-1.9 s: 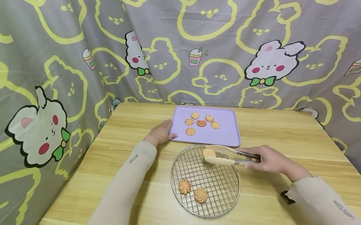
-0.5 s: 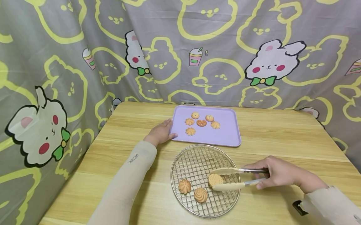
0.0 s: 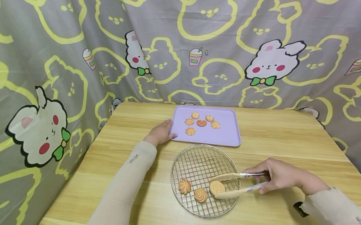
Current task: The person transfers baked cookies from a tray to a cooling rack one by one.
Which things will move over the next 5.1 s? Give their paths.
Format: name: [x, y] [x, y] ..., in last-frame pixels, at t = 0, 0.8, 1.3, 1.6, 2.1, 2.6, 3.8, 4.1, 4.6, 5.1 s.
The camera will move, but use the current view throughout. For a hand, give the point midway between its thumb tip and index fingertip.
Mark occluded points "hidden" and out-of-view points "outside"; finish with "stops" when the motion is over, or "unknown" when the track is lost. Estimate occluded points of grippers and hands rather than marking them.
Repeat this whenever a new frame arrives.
metal tongs with cream tips: [241, 183] [241, 186] [240, 178] [238, 172] [234, 161] [231, 149] [229, 132] stops
right hand: [253, 184] [253, 185] [251, 179] [248, 174] [241, 163] [238, 151] [237, 135] stops

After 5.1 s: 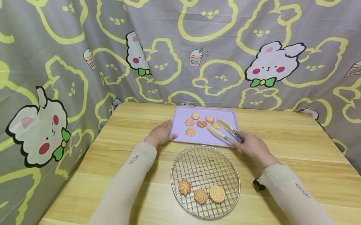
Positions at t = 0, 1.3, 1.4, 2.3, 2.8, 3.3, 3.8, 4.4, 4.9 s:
metal tongs with cream tips: [228, 134] [231, 132] [232, 132] [235, 141] [237, 150] [240, 158] [244, 166] [247, 173] [247, 175]
flower-shaped butter cookie: [215, 126] [217, 124] [217, 124] [215, 133] [214, 143] [216, 154] [220, 165] [223, 173] [223, 177]
right hand: [236, 137] [239, 136] [239, 136] [244, 146] [247, 155] [252, 162] [256, 169] [259, 176] [259, 178]

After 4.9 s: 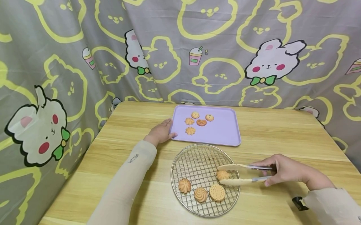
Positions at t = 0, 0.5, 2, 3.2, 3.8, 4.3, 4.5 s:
metal tongs with cream tips: [247, 174] [247, 172] [235, 148] [215, 134] [209, 133] stops
right hand: [259, 177] [259, 175] [243, 150] [223, 136] [216, 134] stops

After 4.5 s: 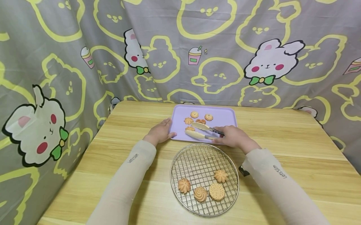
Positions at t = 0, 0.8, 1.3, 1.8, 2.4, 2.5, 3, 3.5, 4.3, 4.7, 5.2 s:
metal tongs with cream tips: [206, 133] [206, 132] [208, 130] [209, 136] [208, 148] [207, 151] [206, 160] [206, 162] [206, 162] [205, 160] [204, 156]
flower-shaped butter cookie: [190, 130] [190, 129] [191, 125] [189, 131] [184, 146] [184, 150] [183, 163] [182, 167] [182, 170] stops
right hand: [214, 134] [215, 134] [216, 132] [218, 139] [216, 150] [216, 153] [215, 162] [214, 164] [214, 163] [214, 160] [212, 157]

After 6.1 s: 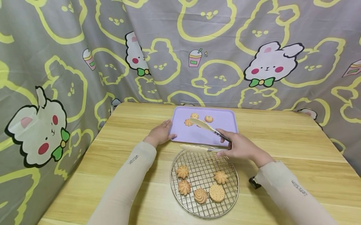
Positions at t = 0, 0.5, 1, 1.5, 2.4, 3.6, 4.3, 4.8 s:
metal tongs with cream tips: [209, 139] [215, 128] [218, 124] [220, 120] [219, 122] [219, 124] [221, 121] [219, 125]
right hand: [217, 141] [222, 131] [225, 126] [227, 123] [227, 126] [226, 127] [227, 126] [226, 129]

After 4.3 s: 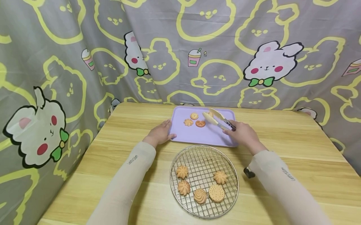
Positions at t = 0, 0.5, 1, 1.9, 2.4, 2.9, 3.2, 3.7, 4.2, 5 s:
metal tongs with cream tips: [221, 121] [219, 125] [218, 131] [218, 150] [217, 163] [217, 170] [217, 170] [217, 171] [216, 165] [215, 150]
round chocolate chip cookie: [210, 115] [206, 118] [202, 126] [198, 147] [196, 165] [197, 173] [197, 175] [198, 178] stops
right hand: [227, 125] [225, 129] [225, 136] [226, 154] [227, 166] [226, 171] [226, 172] [227, 172] [225, 165] [222, 151]

